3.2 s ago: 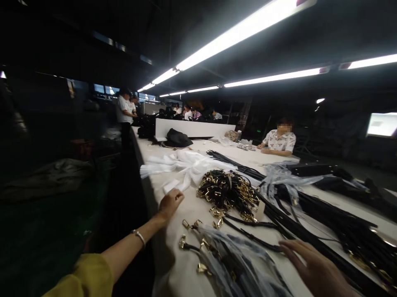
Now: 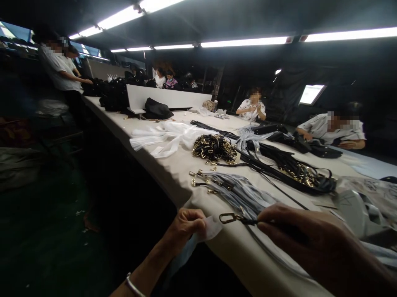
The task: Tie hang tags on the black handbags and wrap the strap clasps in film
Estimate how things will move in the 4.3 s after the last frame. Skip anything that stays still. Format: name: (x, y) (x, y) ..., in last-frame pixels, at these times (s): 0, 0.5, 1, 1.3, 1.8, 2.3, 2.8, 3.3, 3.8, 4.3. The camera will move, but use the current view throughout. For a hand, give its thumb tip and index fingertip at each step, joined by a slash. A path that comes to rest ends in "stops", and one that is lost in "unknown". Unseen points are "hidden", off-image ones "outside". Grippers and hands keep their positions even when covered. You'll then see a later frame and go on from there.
translucent film sleeve: (202, 233) (202, 240) (194, 241) (200, 240) (208, 239) (212, 242) (213, 233) (197, 254) (209, 258) (211, 256)
black strap with gold clasps: (251, 222) (244, 226) (238, 230) (232, 233) (227, 238) (234, 244) (235, 236) (232, 235) (231, 238) (236, 253)
left hand: (207, 222)/(205, 232) (202, 228)/(199, 233) (194, 220)/(193, 233) (199, 225)/(202, 236) (213, 238)/(213, 239) (214, 244)/(218, 239) (216, 239)/(218, 232) (209, 250)/(217, 252) (219, 257)/(224, 251) (217, 252)/(219, 254)
right hand: (262, 227)/(260, 227) (255, 225)/(250, 229) (247, 231)/(244, 236) (240, 231)/(240, 241) (229, 242)/(226, 239) (249, 249)/(249, 256) (244, 232)/(258, 253) (255, 239)/(255, 247) (237, 236)/(235, 242) (252, 265)/(240, 256)

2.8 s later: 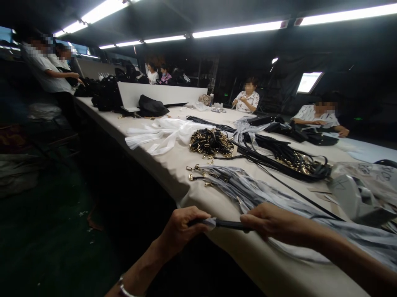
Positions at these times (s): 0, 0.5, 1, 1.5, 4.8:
translucent film sleeve: (208, 224) (194, 245) (205, 246) (207, 244) (275, 227)
black strap with gold clasps: (230, 224) (227, 224) (225, 226) (230, 239) (269, 226)
left hand: (211, 229)/(213, 222) (204, 239)/(213, 241) (215, 245)/(220, 239) (213, 241)/(215, 243) (178, 218)/(172, 223)
right hand: (237, 220)/(252, 239) (246, 226)/(247, 234) (231, 225)/(230, 230) (245, 250)/(234, 243) unknown

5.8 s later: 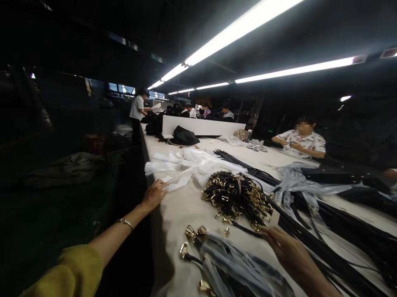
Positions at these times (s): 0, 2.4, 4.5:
translucent film sleeve: (179, 179) (157, 194) hidden
black strap with gold clasps: (253, 233) (253, 233) (228, 272)
left hand: (166, 190)/(170, 189) (144, 211)/(151, 211) unknown
right hand: (267, 237)/(261, 233) (249, 250)/(246, 246) (190, 288)/(202, 259)

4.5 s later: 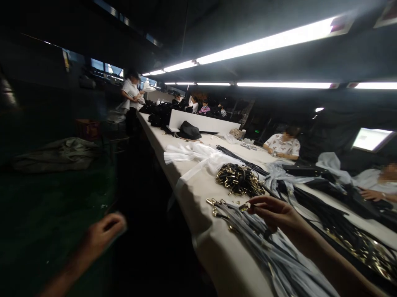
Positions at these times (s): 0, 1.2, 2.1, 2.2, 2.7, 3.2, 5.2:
translucent film sleeve: hidden (218, 240) (214, 252) (218, 256) (219, 255) (215, 252) (233, 274)
black strap with gold clasps: (257, 211) (254, 228) (234, 250) (234, 251) (234, 250) (225, 246) (249, 279)
right hand: (254, 207)/(248, 203) (252, 229)/(245, 223) (235, 249)/(224, 239) (235, 250)/(229, 246) (232, 251)/(234, 254) (225, 249)/(226, 249) (260, 282)/(264, 296)

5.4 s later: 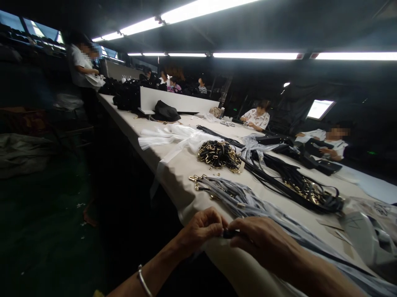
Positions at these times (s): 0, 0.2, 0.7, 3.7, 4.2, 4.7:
translucent film sleeve: (214, 238) (217, 236) (230, 228) hidden hidden (208, 117)
black strap with gold clasps: (229, 234) (228, 235) (234, 235) hidden hidden (242, 102)
left hand: (225, 226)/(223, 230) (228, 224)/(223, 228) (233, 229)/(233, 220) unknown
right hand: (230, 239)/(229, 237) (234, 240)/(229, 231) (240, 237)/(237, 244) unknown

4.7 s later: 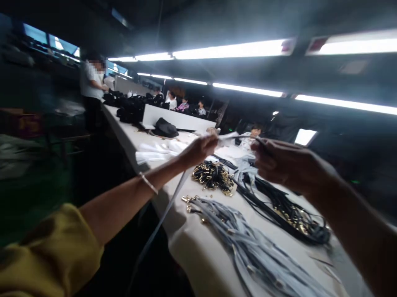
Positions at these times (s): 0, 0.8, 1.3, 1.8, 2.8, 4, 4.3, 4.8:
translucent film sleeve: (208, 147) outside outside outside outside (375, 280) (327, 288) (294, 242)
black strap with gold clasps: (236, 139) outside outside outside outside (375, 280) (327, 288) (294, 242)
left hand: (220, 143)/(217, 151) outside outside outside (331, 295)/outside outside outside (290, 246)/(295, 238)
right hand: (260, 146)/(246, 151) outside outside outside outside outside/(356, 278) outside (290, 256)/(295, 257)

